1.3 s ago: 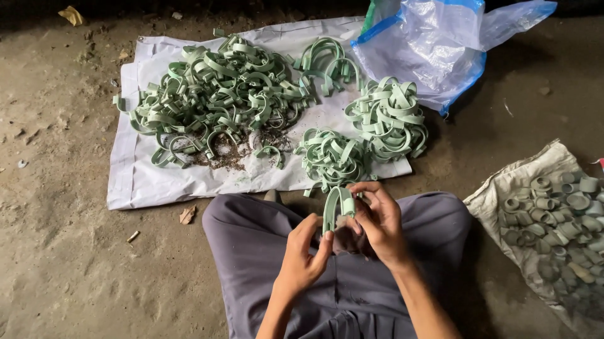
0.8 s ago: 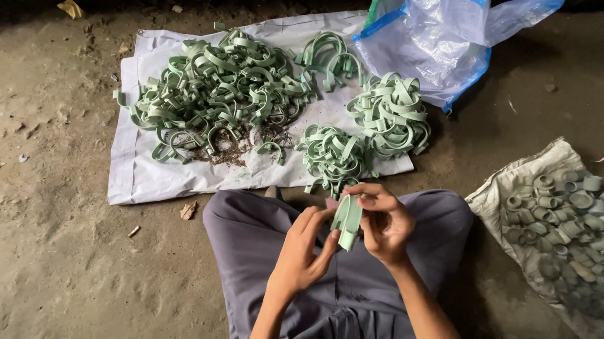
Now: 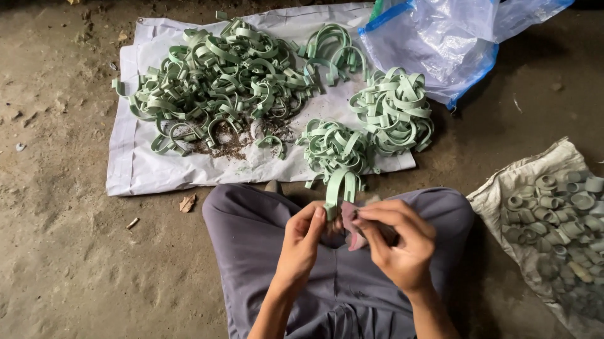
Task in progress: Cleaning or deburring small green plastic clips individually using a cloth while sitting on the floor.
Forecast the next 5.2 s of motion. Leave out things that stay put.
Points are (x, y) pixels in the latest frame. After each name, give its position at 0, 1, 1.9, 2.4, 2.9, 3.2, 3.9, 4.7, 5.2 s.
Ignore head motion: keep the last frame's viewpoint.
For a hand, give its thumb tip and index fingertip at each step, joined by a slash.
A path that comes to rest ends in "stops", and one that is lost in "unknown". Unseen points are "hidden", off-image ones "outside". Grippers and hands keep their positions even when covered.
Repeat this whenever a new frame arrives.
green U-shaped plastic clip: (339, 188) (327, 178) (313, 180) (348, 199) (328, 187) (338, 197) (338, 191) (336, 202) (346, 221)
small pink cloth: (353, 226) (344, 226) (336, 230) (354, 238) (341, 235) (352, 228) (356, 226) (365, 203) (377, 216)
left hand: (322, 208)/(338, 221) (328, 195)/(335, 197) (329, 202)/(333, 202) (335, 218)/(347, 215) (327, 197)/(333, 206) (341, 206)/(345, 209) (340, 215)/(340, 210) (339, 219)/(335, 216) (344, 234)/(339, 231)
right hand: (359, 216)/(362, 215) (348, 201)/(348, 200) (337, 203)/(336, 205) (362, 215)/(362, 211) (336, 223)/(335, 220) (348, 197)/(350, 198) (365, 207)/(361, 202) (365, 214)/(358, 206) (386, 192)/(382, 188)

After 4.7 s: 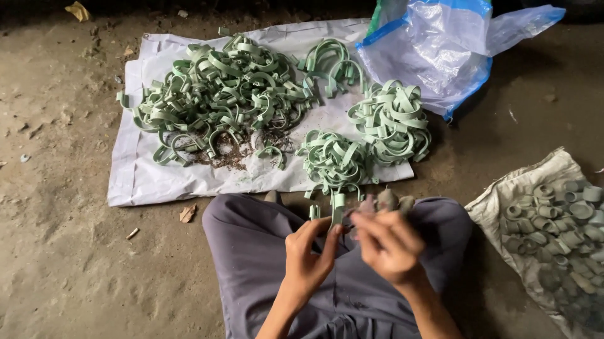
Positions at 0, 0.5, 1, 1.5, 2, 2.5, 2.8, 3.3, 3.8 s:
green U-shaped plastic clip: (335, 211) (344, 230) (340, 227) (330, 216) (350, 217) (343, 209) (339, 214) (356, 236) (351, 221)
small pink cloth: (363, 211) (375, 224) (361, 241) (361, 242) (356, 248) (360, 218) (365, 234) (345, 235) (369, 260)
left hand: (337, 227)/(334, 224) (342, 243)/(338, 240) (327, 229)/(331, 236) (313, 230)/(318, 233) (336, 228)/(333, 235) (333, 228)/(327, 233) (336, 231)/(325, 217) (359, 261)/(337, 245) (333, 246)/(330, 231)
right hand: (363, 222)/(356, 215) (383, 201)/(380, 196) (364, 222)/(358, 221) (370, 227)/(368, 224) (345, 238)/(339, 228) (380, 197)/(374, 191) (356, 243)/(350, 220) (352, 252)/(357, 249) (341, 260)/(349, 246)

